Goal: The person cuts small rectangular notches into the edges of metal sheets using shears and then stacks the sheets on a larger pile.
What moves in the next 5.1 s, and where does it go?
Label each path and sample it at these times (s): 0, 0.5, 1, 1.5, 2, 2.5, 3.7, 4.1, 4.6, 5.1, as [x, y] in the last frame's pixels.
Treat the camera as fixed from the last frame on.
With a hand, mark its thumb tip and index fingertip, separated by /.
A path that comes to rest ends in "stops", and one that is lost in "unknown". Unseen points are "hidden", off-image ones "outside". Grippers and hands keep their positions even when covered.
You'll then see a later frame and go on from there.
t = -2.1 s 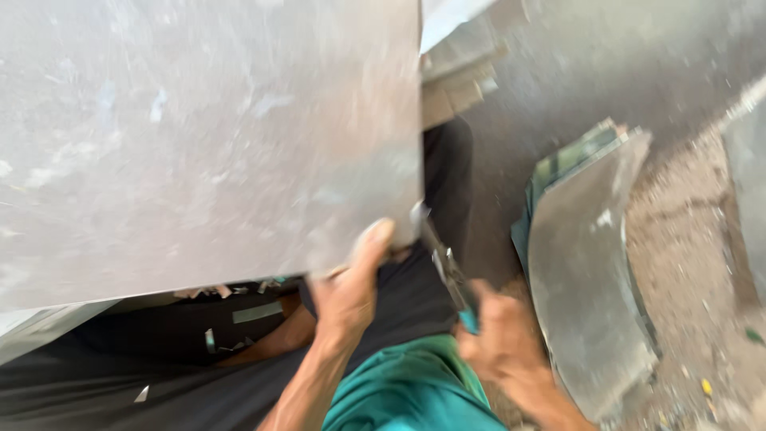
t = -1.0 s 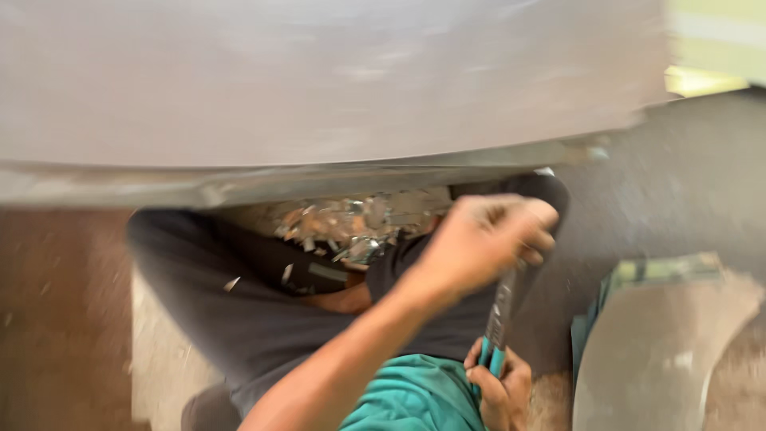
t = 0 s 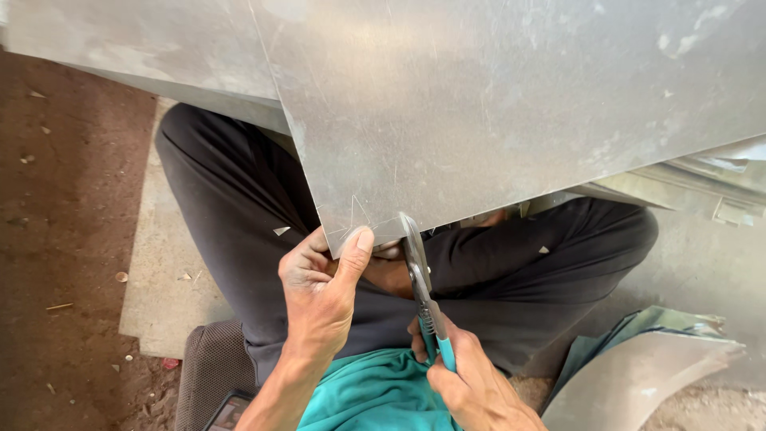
teal-handled metal shears: [424, 293] [433, 297] [534, 354] [529, 349] [512, 345] [517, 334] [483, 307] [431, 293] [431, 293] [463, 303]
curved silver metal sheet: [491, 84] [496, 103] [490, 139] [477, 152] [469, 149] [459, 145] [444, 96] [406, 103] [398, 106] [430, 98]
left hand: [368, 236]/[374, 225] [352, 163]/[340, 223] [547, 276]/[543, 274] [537, 285]/[534, 275] [537, 282]/[538, 272] [533, 288]/[534, 275] [438, 313]/[403, 255] [352, 276]/[311, 223] [348, 287]/[313, 236] [430, 263]/[415, 224]
right hand: [435, 380]/[434, 359] [452, 364]/[450, 361] outside/[506, 364] [517, 417]/[504, 345] [488, 396]/[495, 356] [492, 383]/[496, 352] [525, 377]/[501, 350] [484, 366]/[433, 305] [476, 347]/[469, 338] [493, 398]/[458, 322]

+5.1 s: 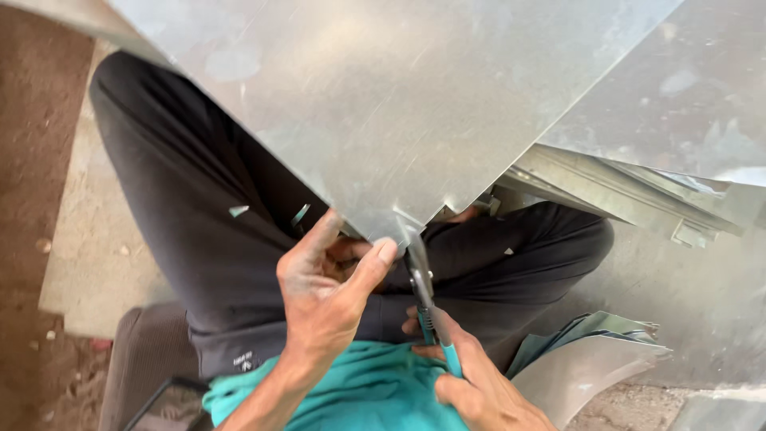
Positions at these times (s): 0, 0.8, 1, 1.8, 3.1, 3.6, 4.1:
teal-handled metal shears: [425, 297] [431, 304] [440, 320] [463, 316] [475, 341] [467, 346] [385, 316]
curved silver metal sheet: [401, 72] [388, 73] [390, 71] [386, 40] [446, 104] [466, 109] [515, 121]
left hand: [391, 253]/[378, 211] [382, 260]/[384, 225] [393, 245]/[381, 212] [360, 235]/[366, 230] [502, 277]/[492, 267] [351, 235]/[352, 221] [343, 254]/[336, 236]
right hand: [449, 396]/[419, 316] [455, 371]/[442, 354] [456, 387]/[442, 363] [455, 381]/[442, 367] [483, 403]/[478, 376] [471, 420]/[462, 380] [419, 426]/[414, 383]

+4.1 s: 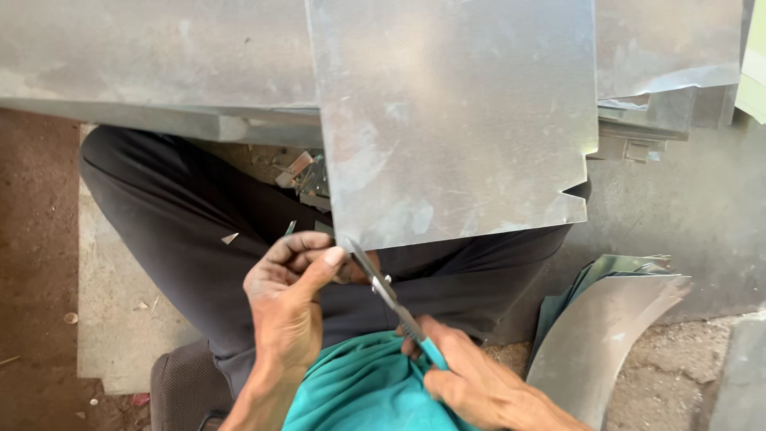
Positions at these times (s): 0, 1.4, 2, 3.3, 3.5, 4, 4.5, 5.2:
teal-handled metal shears: [394, 304] [427, 335] [427, 335] [370, 279] [326, 263] [317, 269] [312, 274] [449, 309]
curved silver metal sheet: [455, 96] [535, 206] [590, 394] hidden hidden hidden hidden hidden
curved silver metal sheet: [180, 48] [180, 48] [180, 48] [344, 26] [331, 32] [309, 43] [319, 57] [358, 44]
left hand: [334, 254]/[325, 240] [454, 250]/[464, 264] [611, 430]/[598, 421] [122, 298]/[109, 282] [130, 309]/[122, 293] [124, 339]/[99, 327] [133, 340]/[80, 374] [61, 119]/[100, 179]
right hand: [440, 392]/[428, 356] [622, 419]/[622, 411] outside [411, 323]/[378, 288] [380, 306]/[335, 262] [365, 308]/[320, 269] [358, 304]/[324, 278] [483, 342]/[476, 324]

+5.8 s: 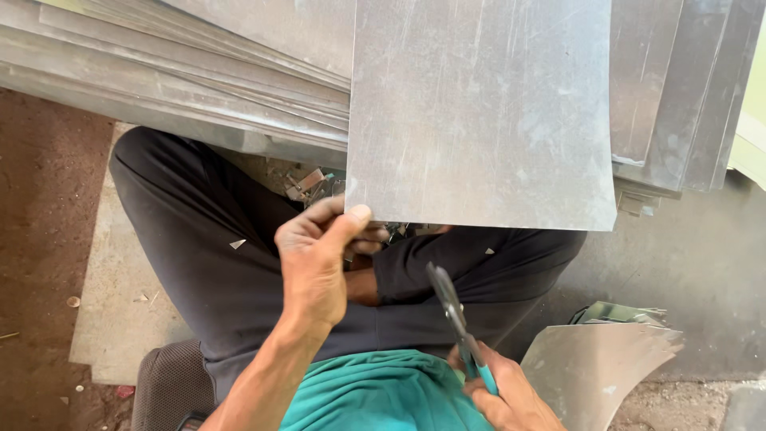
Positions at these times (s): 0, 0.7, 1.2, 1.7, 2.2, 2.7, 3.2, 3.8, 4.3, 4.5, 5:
teal-handled metal shears: [460, 326] [489, 301] [503, 309] [532, 314] [540, 302] [483, 353] [425, 310] [442, 317] [451, 319] [509, 316] [536, 292]
curved silver metal sheet: [481, 84] [501, 112] [467, 117] [449, 102] [448, 112] [376, 89] [381, 110] [386, 116] [382, 105] [408, 88] [443, 88]
left hand: [366, 218]/[371, 208] [409, 247]/[413, 233] [409, 187]/[403, 230] [548, 230]/[545, 226] [549, 227]/[547, 220] [401, 228]/[395, 220] [375, 269]/[360, 214] [385, 283]/[376, 234] [375, 269]/[367, 247] [403, 264]/[408, 227] [534, 234]/[532, 230]
right hand: [479, 392]/[463, 356] [528, 365]/[522, 349] [545, 368]/[534, 350] [488, 373]/[482, 341] [497, 360]/[491, 355] [483, 414]/[471, 388] [486, 395]/[453, 327] [492, 390]/[471, 341] [484, 379]/[481, 354] [493, 377]/[485, 366] [482, 354]/[479, 301]

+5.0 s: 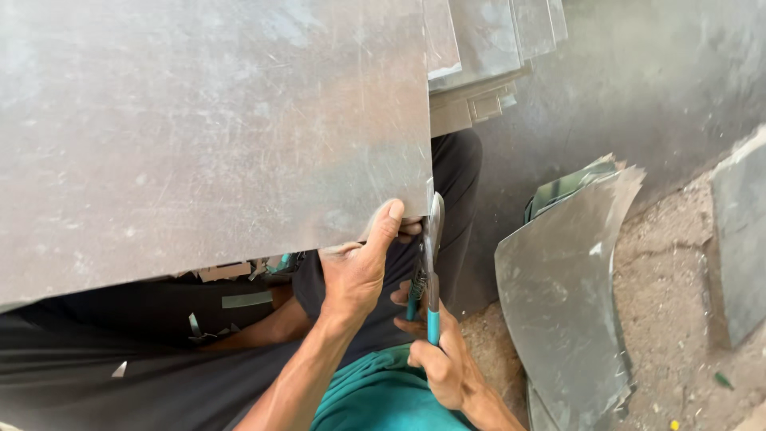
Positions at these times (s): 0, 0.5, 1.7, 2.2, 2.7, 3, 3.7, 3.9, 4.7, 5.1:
teal-handled metal shears: [430, 269] [430, 262] [404, 300] [379, 297] [233, 356] [240, 348] [368, 296] [410, 298] [399, 297] [391, 282]
curved silver metal sheet: [209, 126] [210, 133] [135, 130] [108, 123] [47, 165] [39, 185] [93, 198] [170, 192] [201, 199] [195, 193]
left hand: [398, 214]/[401, 205] [398, 216]/[399, 205] [287, 237]/[313, 229] outside/[19, 380] [91, 373]/[104, 356] [79, 381]/[93, 360] [224, 282]/[247, 326] [338, 252]/[340, 246] [354, 257]/[352, 247] [356, 268]/[355, 254]
right hand: [418, 349]/[403, 290] [422, 330]/[420, 316] [426, 353]/[424, 348] [395, 361]/[381, 351] [274, 424]/[257, 390] [285, 401]/[271, 386] [391, 368]/[376, 339] [420, 383]/[388, 323] [410, 357]/[392, 323] [403, 346]/[387, 320]

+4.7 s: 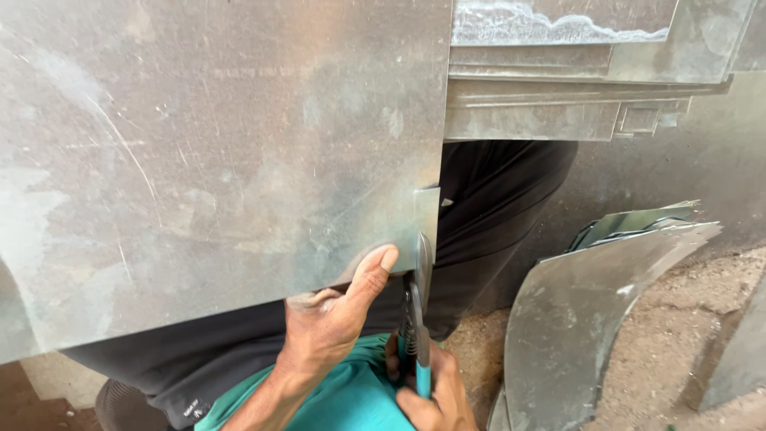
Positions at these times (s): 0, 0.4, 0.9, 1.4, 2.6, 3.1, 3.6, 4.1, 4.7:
teal-handled metal shears: [416, 317] [412, 297] [414, 301] [413, 311] [239, 347] [268, 328] [273, 346] [288, 341] [374, 354]
curved silver metal sheet: [215, 144] [211, 134] [186, 133] outside outside outside outside outside outside
left hand: [384, 268]/[383, 251] [382, 280]/[385, 260] [379, 283]/[381, 265] [150, 375]/[138, 327] outside outside [111, 363]/[84, 305] [118, 371]/[99, 311] [207, 387]/[163, 313]
right hand: [411, 395]/[399, 342] [406, 377]/[394, 338] [397, 357]/[392, 341] [428, 373]/[422, 354] [300, 430]/[257, 348] [333, 393]/[314, 375] outside/[290, 342] [321, 429]/[314, 406] outside/[366, 404]

